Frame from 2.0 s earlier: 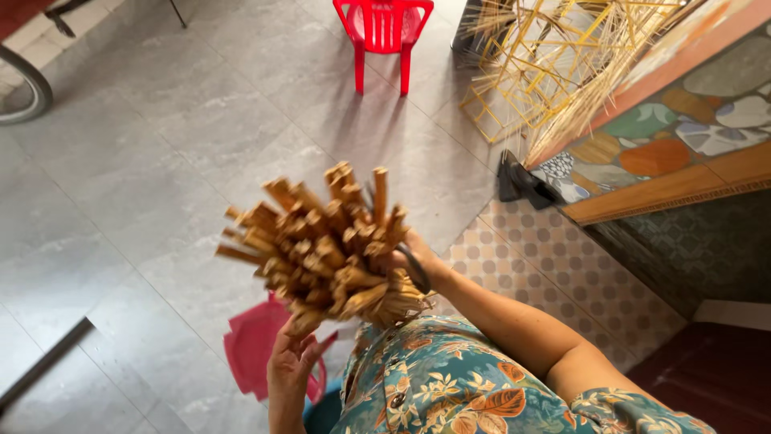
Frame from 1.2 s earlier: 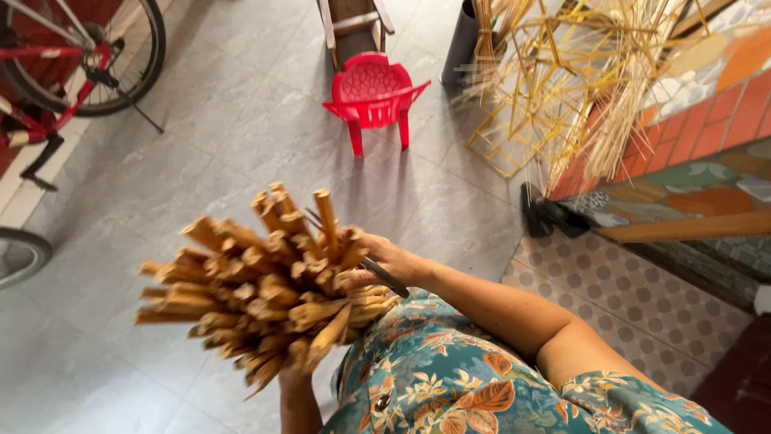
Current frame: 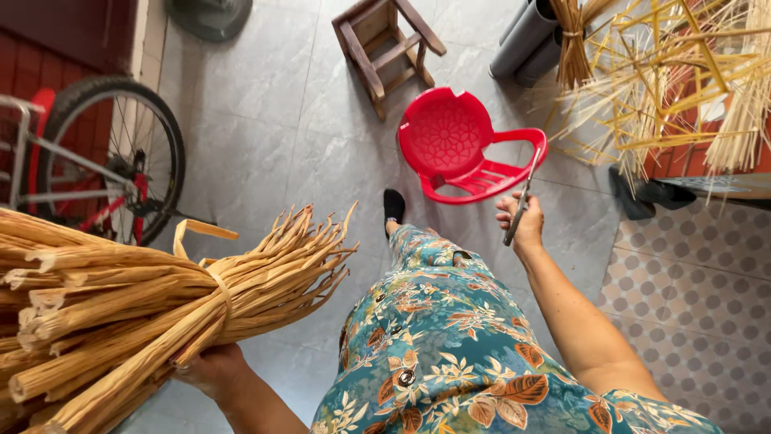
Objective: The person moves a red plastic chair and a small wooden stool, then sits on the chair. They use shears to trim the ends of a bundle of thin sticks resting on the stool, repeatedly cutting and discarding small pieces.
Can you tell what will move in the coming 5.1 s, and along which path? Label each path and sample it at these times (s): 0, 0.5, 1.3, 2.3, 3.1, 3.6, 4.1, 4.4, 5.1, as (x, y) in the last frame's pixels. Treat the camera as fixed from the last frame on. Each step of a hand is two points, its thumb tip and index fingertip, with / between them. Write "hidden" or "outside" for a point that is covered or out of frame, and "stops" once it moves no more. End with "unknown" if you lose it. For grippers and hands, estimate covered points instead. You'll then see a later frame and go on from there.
tied bundle of dried stalks: (181, 307) (138, 192) outside (237, 3) (320, 52) (341, 45) (357, 39) (352, 23) (352, 23)
black metal shears: (523, 203) (529, 180) (452, 137) (435, 143) outside outside outside outside outside
left hand: (165, 350)/(126, 312) (78, 125)/(21, 105) outside outside outside outside outside outside outside
right hand: (504, 192)/(513, 190) (509, 168)/(530, 178) (437, 125)/(458, 134) (416, 133)/(436, 143) outside outside outside outside outside

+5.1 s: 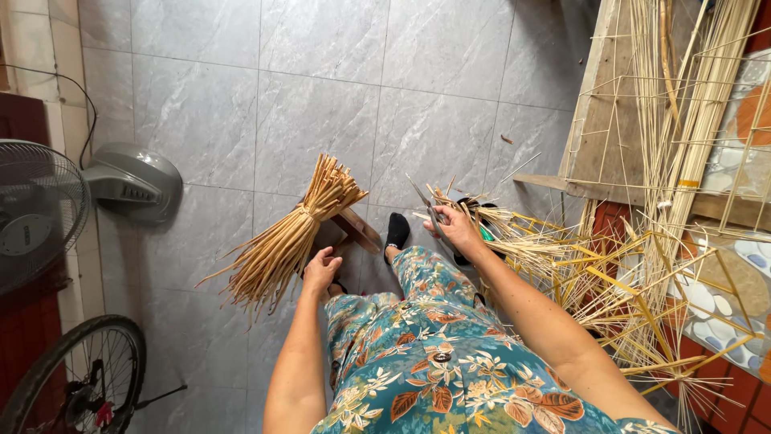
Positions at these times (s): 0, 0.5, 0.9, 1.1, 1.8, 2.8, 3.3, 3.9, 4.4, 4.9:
tied bundle of dried stalks: (301, 225) (301, 225) (301, 225) (301, 225) (306, 214) (268, 302) (276, 260) (312, 103) outside (498, 8)
black metal shears: (434, 215) (417, 210) (383, 209) (361, 216) (328, 177) (299, 174) (372, 169) (483, 67) (548, 36) (556, 85)
small wooden stool: (347, 229) (347, 229) (347, 229) (347, 229) (347, 229) (335, 222) (347, 197) (429, 45) (501, 15) (529, 41)
left hand: (350, 247)/(335, 231) (319, 261)/(301, 250) (306, 220)/(288, 207) (295, 203)/(275, 190) (308, 154)/(259, 122) (273, 249)/(248, 252) (299, 238)/(265, 217) (349, 88)/(331, 38) outside outside
right hand: (412, 217)/(416, 206) (397, 216)/(402, 204) (358, 214)/(365, 208) (337, 215)/(348, 213) (310, 166)/(319, 170) (282, 158)/(303, 150) (364, 149)/(369, 150) (501, 34)/(492, 31) (570, 7)/(556, 3) (573, 55)/(563, 70)

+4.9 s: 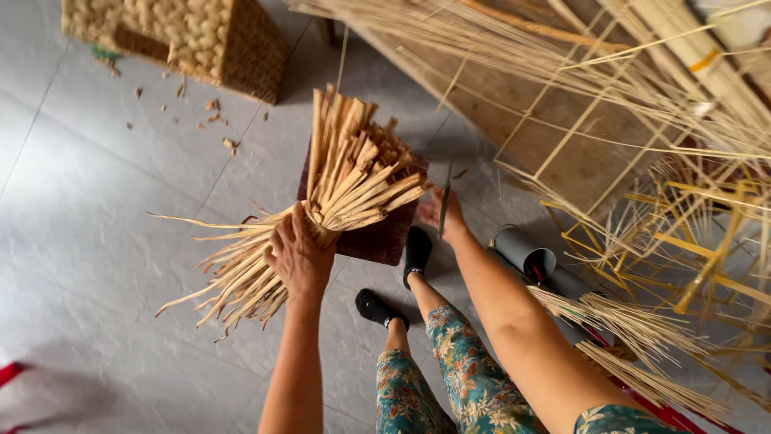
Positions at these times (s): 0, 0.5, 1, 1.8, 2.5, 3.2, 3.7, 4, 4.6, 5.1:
tied bundle of dried stalks: (313, 217) (334, 206) stops
black metal shears: (445, 200) (494, 273) (459, 332) (452, 318) outside outside outside outside outside outside
wire basket frame: hidden (745, 77) (745, 77) outside (696, 166) (170, 413) (122, 368) outside outside (42, 217)
left hand: (351, 213)/(290, 173) (384, 244)/(342, 205) (469, 303)/(491, 299) (460, 285)/(470, 277) (343, 402)/(360, 384) outside outside outside outside outside
right hand: (421, 168)/(426, 168) (473, 261)/(472, 249) (481, 377)/(480, 324) outside outside outside outside outside (64, 149)/(55, 146) outside/(94, 22)

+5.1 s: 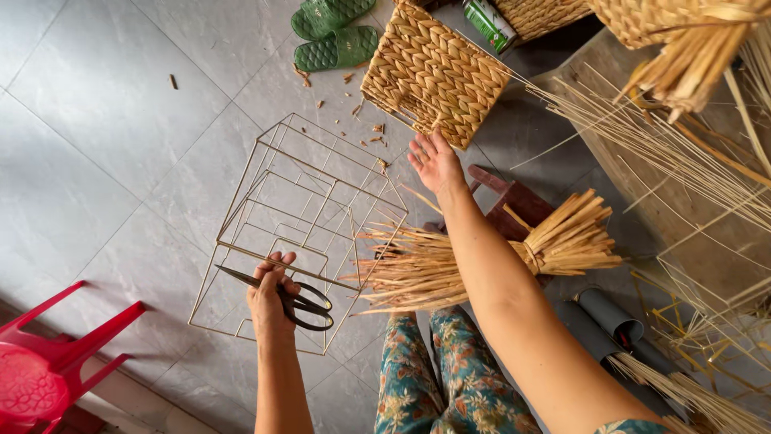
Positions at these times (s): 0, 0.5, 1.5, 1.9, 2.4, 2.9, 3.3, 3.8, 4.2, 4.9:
black metal shears: (279, 293) (311, 230) (386, 108) (394, 157) (414, 340) (502, 385) (497, 384) (424, 400) (364, 409) (409, 369)
wire basket frame: (301, 231) (326, 200) (377, 111) (389, 107) (388, 125) stops
wire basket frame: (717, 271) (717, 271) (717, 271) (717, 271) (717, 271) (717, 271) outside (457, 197) (374, 92) (359, 16)
woven rectangular basket: (434, 75) (467, 61) (507, 29) stops
left hand: (280, 250)/(278, 237) (302, 182)/(314, 182) (392, 40)/(402, 42) (402, 93)/(384, 73) (437, 295)/(436, 282) (520, 337)/(522, 327) (516, 340)/(516, 327) (433, 349)/(434, 333) (367, 358)/(370, 342) (421, 318)/(423, 306)
right hand: (432, 99)/(415, 102) (485, 30)/(489, 5) (501, 145)/(492, 135) (536, 228)/(520, 216) outside/(728, 334) outside outside/(770, 362) (549, 373)/(523, 372) (425, 221)/(401, 215) (589, 200)/(576, 185)

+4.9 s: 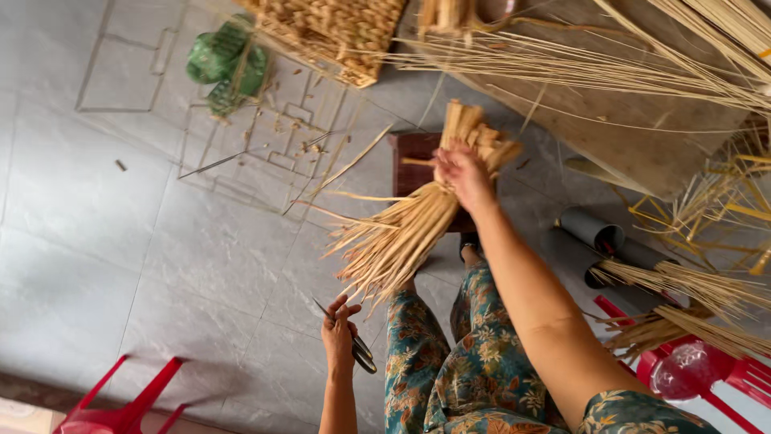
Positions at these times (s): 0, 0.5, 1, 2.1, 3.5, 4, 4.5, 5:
black metal shears: (347, 334) (446, 277) (458, 273) (455, 287) (582, 232) (608, 352) outside outside
bunch of long thin sticks: (578, 70) (569, 83) hidden (576, 24) (647, 48) stops
left hand: (344, 290)/(349, 280) (446, 232)/(448, 226) (455, 232)/(455, 227) (450, 249)/(450, 245) (619, 214)/(606, 204) (615, 360)/(615, 328) outside/(650, 432) outside
right hand: (447, 140)/(439, 130) (580, 61)/(559, 79) unknown

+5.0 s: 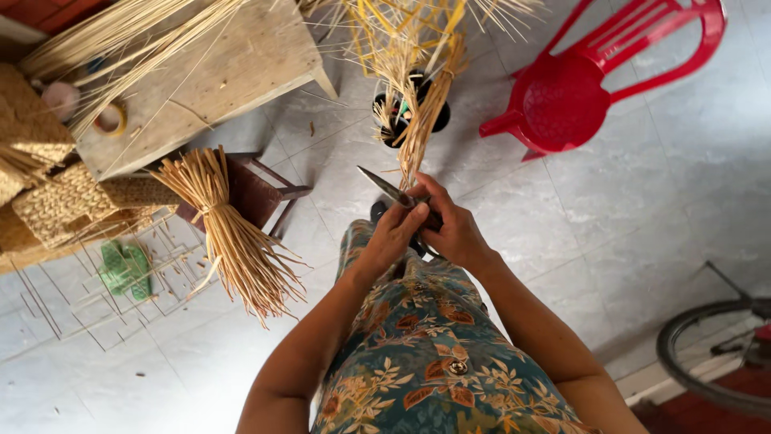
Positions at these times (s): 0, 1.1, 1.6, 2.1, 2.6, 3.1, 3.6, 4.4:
black metal shears: (410, 203) (456, 166) (469, 193) (439, 236) (410, 260) (413, 274) (465, 304) (445, 368)
red plastic chair: (572, 94) (577, 71) (574, 86) (585, 108) (562, 114) (554, 105) (497, 135) (375, 242)
left hand: (420, 208)/(426, 189) (456, 149)/(454, 140) (464, 178)/(460, 170) (432, 221)/(429, 212) (405, 246)/(401, 235) (407, 258)/(401, 249) (452, 291)/(442, 283) (429, 359)/(421, 350)
right hand: (417, 225)/(421, 173) outside (628, 22)/(622, 6) (630, 72)/(629, 63) (606, 72)/(593, 72) (576, 67)/(559, 70) (486, 99)/(473, 104) (388, 194)/(378, 192)

